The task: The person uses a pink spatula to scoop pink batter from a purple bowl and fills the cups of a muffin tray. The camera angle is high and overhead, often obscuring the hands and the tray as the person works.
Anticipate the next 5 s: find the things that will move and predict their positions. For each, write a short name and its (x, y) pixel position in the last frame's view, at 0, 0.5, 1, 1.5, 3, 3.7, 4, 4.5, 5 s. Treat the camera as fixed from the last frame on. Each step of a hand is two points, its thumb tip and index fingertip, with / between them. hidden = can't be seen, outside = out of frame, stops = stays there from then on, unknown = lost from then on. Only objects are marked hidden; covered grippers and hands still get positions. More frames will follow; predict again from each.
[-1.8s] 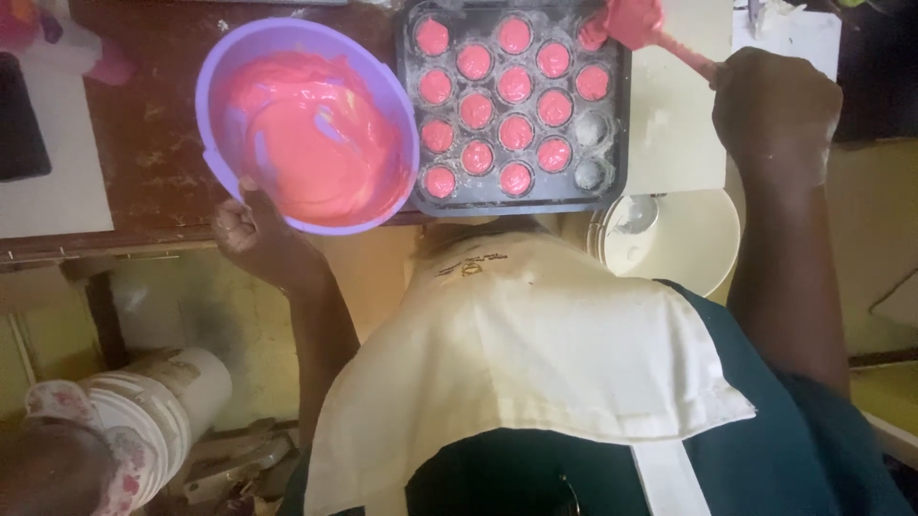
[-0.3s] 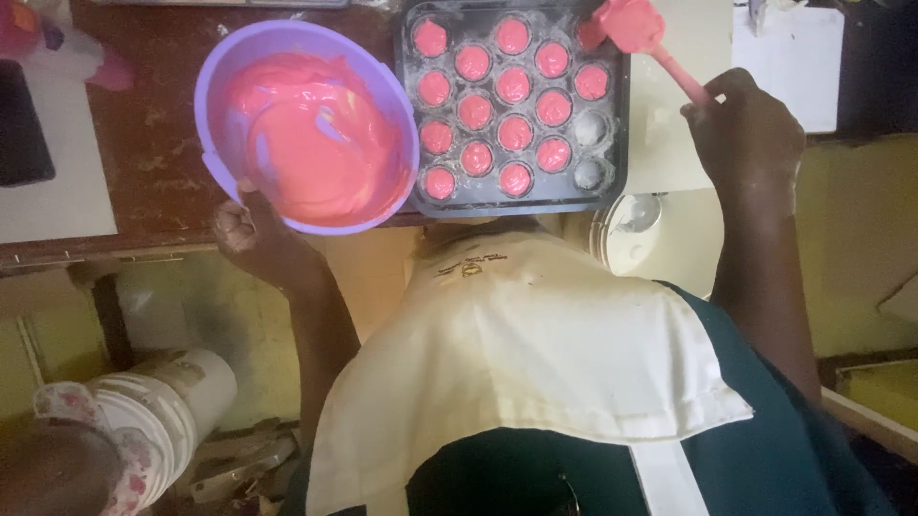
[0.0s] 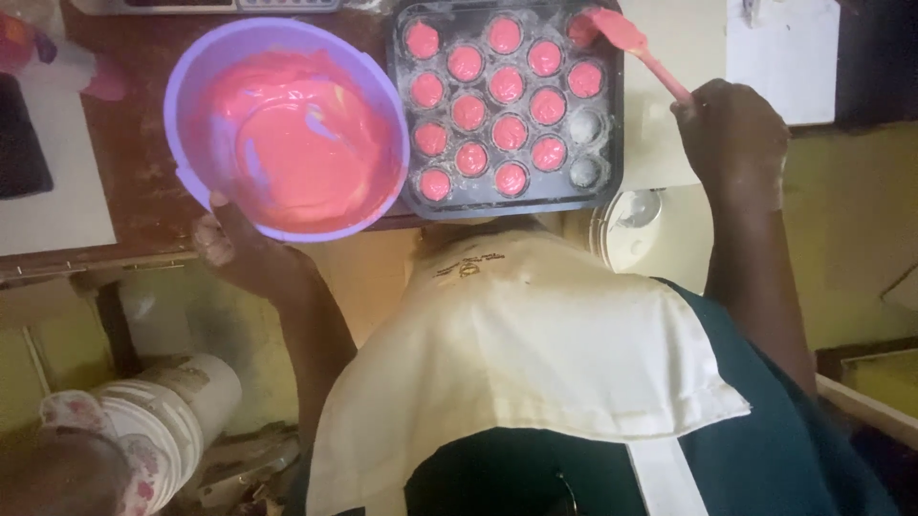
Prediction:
purple plastic bowl: (287, 129) (321, 114) (380, 98) (508, 113) (371, 157) (328, 139) (358, 147) (362, 132) (400, 136)
pink spatula: (641, 52) (657, 53) (678, 45) (544, 99) (410, 174) (429, 155) (430, 192) (445, 221) (448, 240)
left hand: (220, 194)/(240, 219) (248, 175)/(262, 204) (304, 149)/(306, 172) (445, 177)/(422, 203) (300, 234)/(283, 269) (254, 192)/(256, 217) (290, 189)/(277, 229) (292, 172)/(291, 198) (310, 173)/(314, 201)
right hand: (688, 104)/(696, 127) (712, 112)/(685, 130) (728, 118)/(696, 120) (646, 112)/(608, 99) (523, 169)/(483, 162) (540, 183)/(515, 164) (514, 199)/(509, 179) (506, 228)/(530, 242) (485, 250)/(493, 272)

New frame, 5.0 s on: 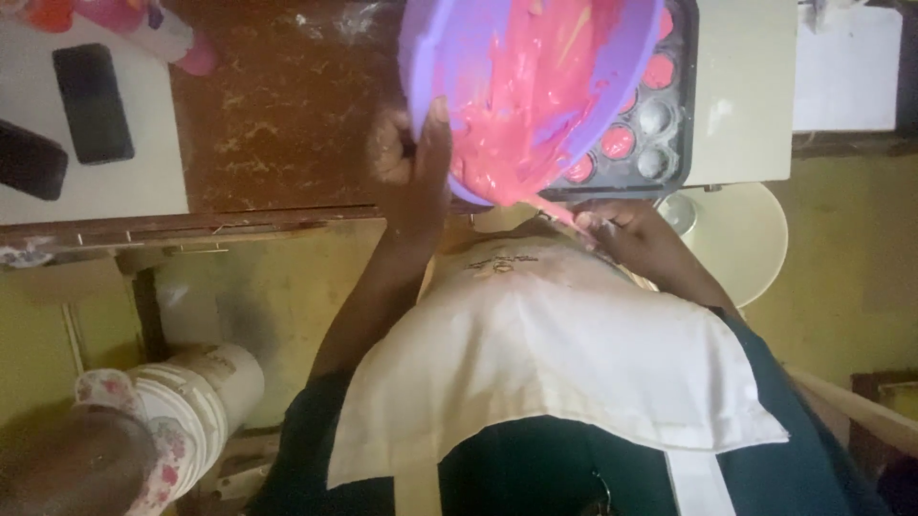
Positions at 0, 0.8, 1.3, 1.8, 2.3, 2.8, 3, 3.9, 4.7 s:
purple plastic bowl: (528, 79) (336, 86) (322, 99) stops
pink spatula: (538, 204) (722, 141) (724, 131) (727, 135) (728, 134) (736, 132) (738, 132) stops
left hand: (436, 114)/(430, 147) (275, 153)/(277, 195) (269, 158)/(272, 199) (267, 151)/(270, 196) (264, 150)/(270, 189) (266, 149)/(271, 194) (265, 151)/(266, 192) (265, 154)/(271, 188) (266, 158)/(268, 199)
right hand: (580, 212)/(579, 239) (776, 193)/(767, 184) (785, 185)/(781, 176) (785, 190)/(777, 182) (785, 191)/(777, 192) (801, 189)/(781, 220) (802, 190)/(785, 222) (804, 198)/(777, 225) (796, 183)/(772, 198)

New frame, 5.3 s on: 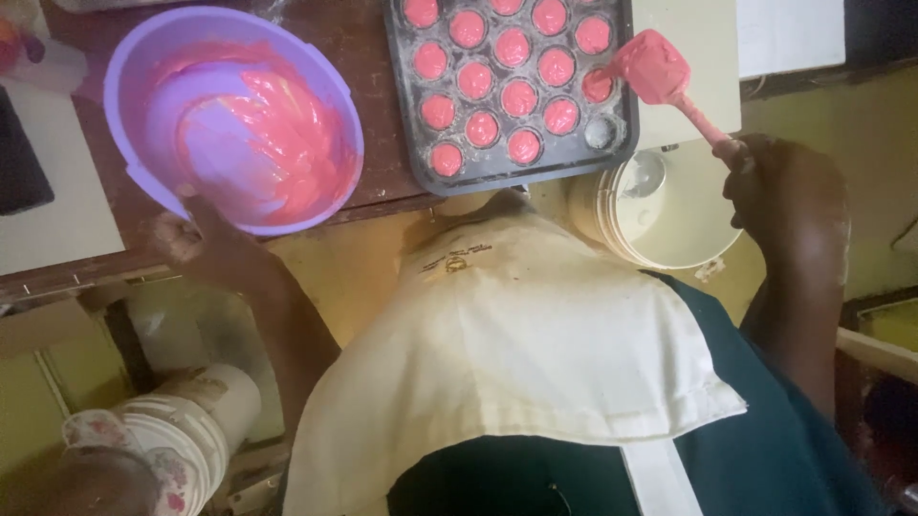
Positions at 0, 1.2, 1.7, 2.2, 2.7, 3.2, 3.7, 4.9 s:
purple plastic bowl: (234, 120) (282, 152) (329, 149) (354, 145) (387, 132) (545, 96) (595, 89) (674, 90)
pink spatula: (680, 100) (678, 108) (680, 118) (675, 118) (685, 112) (660, 109) (615, 126) (624, 151)
left hand: (182, 195)/(199, 237) (239, 243)/(246, 270) (286, 238)/(292, 267) (311, 232)/(316, 271) (337, 212)/(333, 240) (482, 148)/(464, 189) (486, 124)/(497, 159) (591, 129)/(554, 174)
right hand: (741, 152)/(720, 156) (726, 151)/(734, 189) (735, 149)/(712, 173) (737, 144)/(714, 174) (749, 145)/(721, 179) (745, 149)/(728, 163) (720, 128)/(713, 120) (711, 160)/(677, 152)

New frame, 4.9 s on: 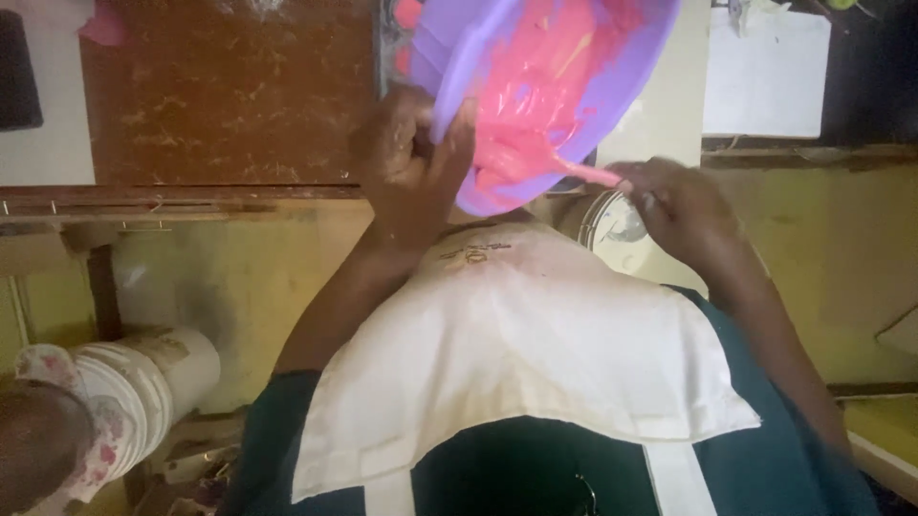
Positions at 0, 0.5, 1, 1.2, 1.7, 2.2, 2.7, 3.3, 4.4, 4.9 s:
purple plastic bowl: (542, 86) (441, 68) (249, 98) (225, 112) (228, 120) (241, 119) (244, 115) (243, 112) (239, 105) (208, 87)
pink spatula: (554, 163) (582, 172) (613, 176) (610, 177) (609, 176) (614, 175) (620, 170) (621, 166) (620, 171) (602, 177)
left hand: (465, 109)/(436, 149) (371, 97)/(367, 141) (199, 157)/(206, 195) (174, 174)/(185, 204) (173, 181)/(189, 223) (186, 174)/(201, 221) (189, 172)/(201, 216) (188, 173)/(200, 218) (181, 163)/(193, 211) (145, 147)/(155, 194)
right hand: (627, 183)/(604, 174) (651, 210)/(625, 213) (689, 220)/(673, 208) (693, 219)/(679, 205) (687, 213)/(679, 206) (685, 211)/(690, 235) (694, 210)/(681, 220) (690, 206)/(675, 215) (688, 214)/(669, 215) (661, 225)/(648, 252)

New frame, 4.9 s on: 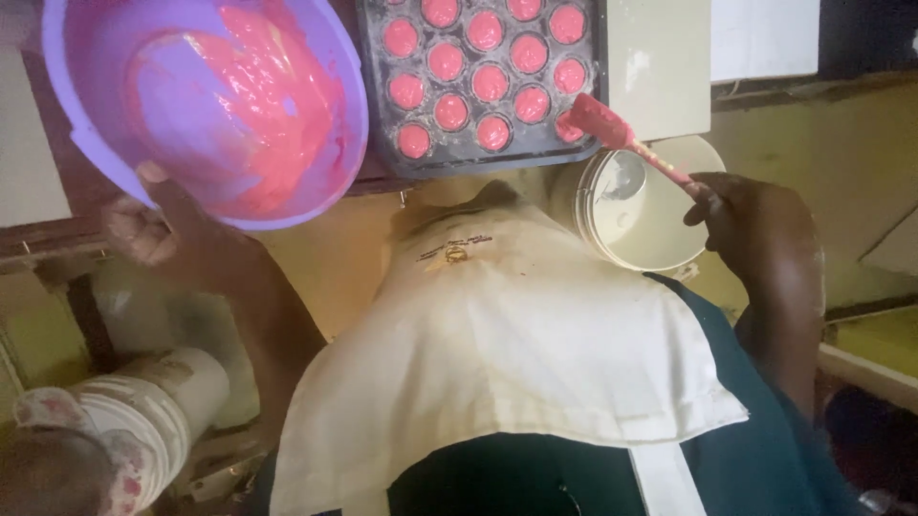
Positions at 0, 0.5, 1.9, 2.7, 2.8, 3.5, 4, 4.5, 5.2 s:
purple plastic bowl: (205, 96) (201, 80) (281, 149) (539, 134) (568, 143) (544, 155) (365, 112) (322, 107) (374, 84)
pink spatula: (633, 143) (625, 163) (622, 154) (607, 188) (585, 225) (549, 191) (510, 175) (486, 161) (493, 144)
left hand: (148, 174)/(165, 224) (132, 146)/(141, 195) (220, 236)/(231, 281) (449, 174)/(448, 214) (478, 181)/(472, 225) (456, 200)/(444, 248) (281, 159)/(288, 202) (241, 145)/(254, 178) (322, 137)/(303, 160)
right hand: (702, 188)/(687, 216) (676, 224)/(663, 217) (682, 214)/(662, 206) (705, 226)/(677, 215) (691, 243)/(663, 236) (642, 201)/(632, 190) (575, 218)/(564, 212) (555, 199)/(543, 182) (581, 196)/(562, 162)

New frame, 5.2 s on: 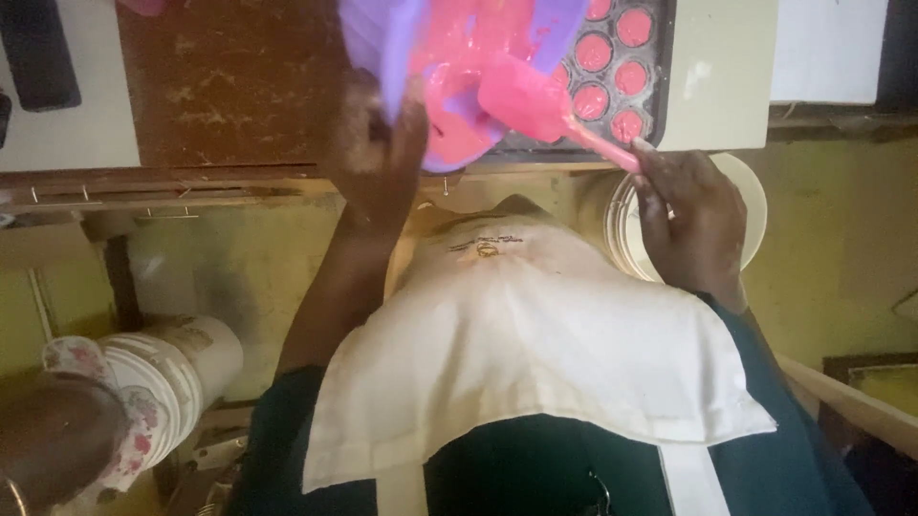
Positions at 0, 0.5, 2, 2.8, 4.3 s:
purple plastic bowl: (466, 50) (492, 57) (402, 54) (350, 43) (286, 97)
pink spatula: (565, 125) (524, 171) (513, 143) (592, 124) (559, 119)
left hand: (409, 97)/(388, 117) (444, 107)/(427, 126) (340, 105)/(337, 154) (273, 78)/(285, 116) (219, 152)/(237, 175)
right hand: (647, 183)/(633, 147) (601, 211)/(577, 192) (604, 186)/(579, 157) (644, 190)/(638, 176) (610, 177)/(608, 165)

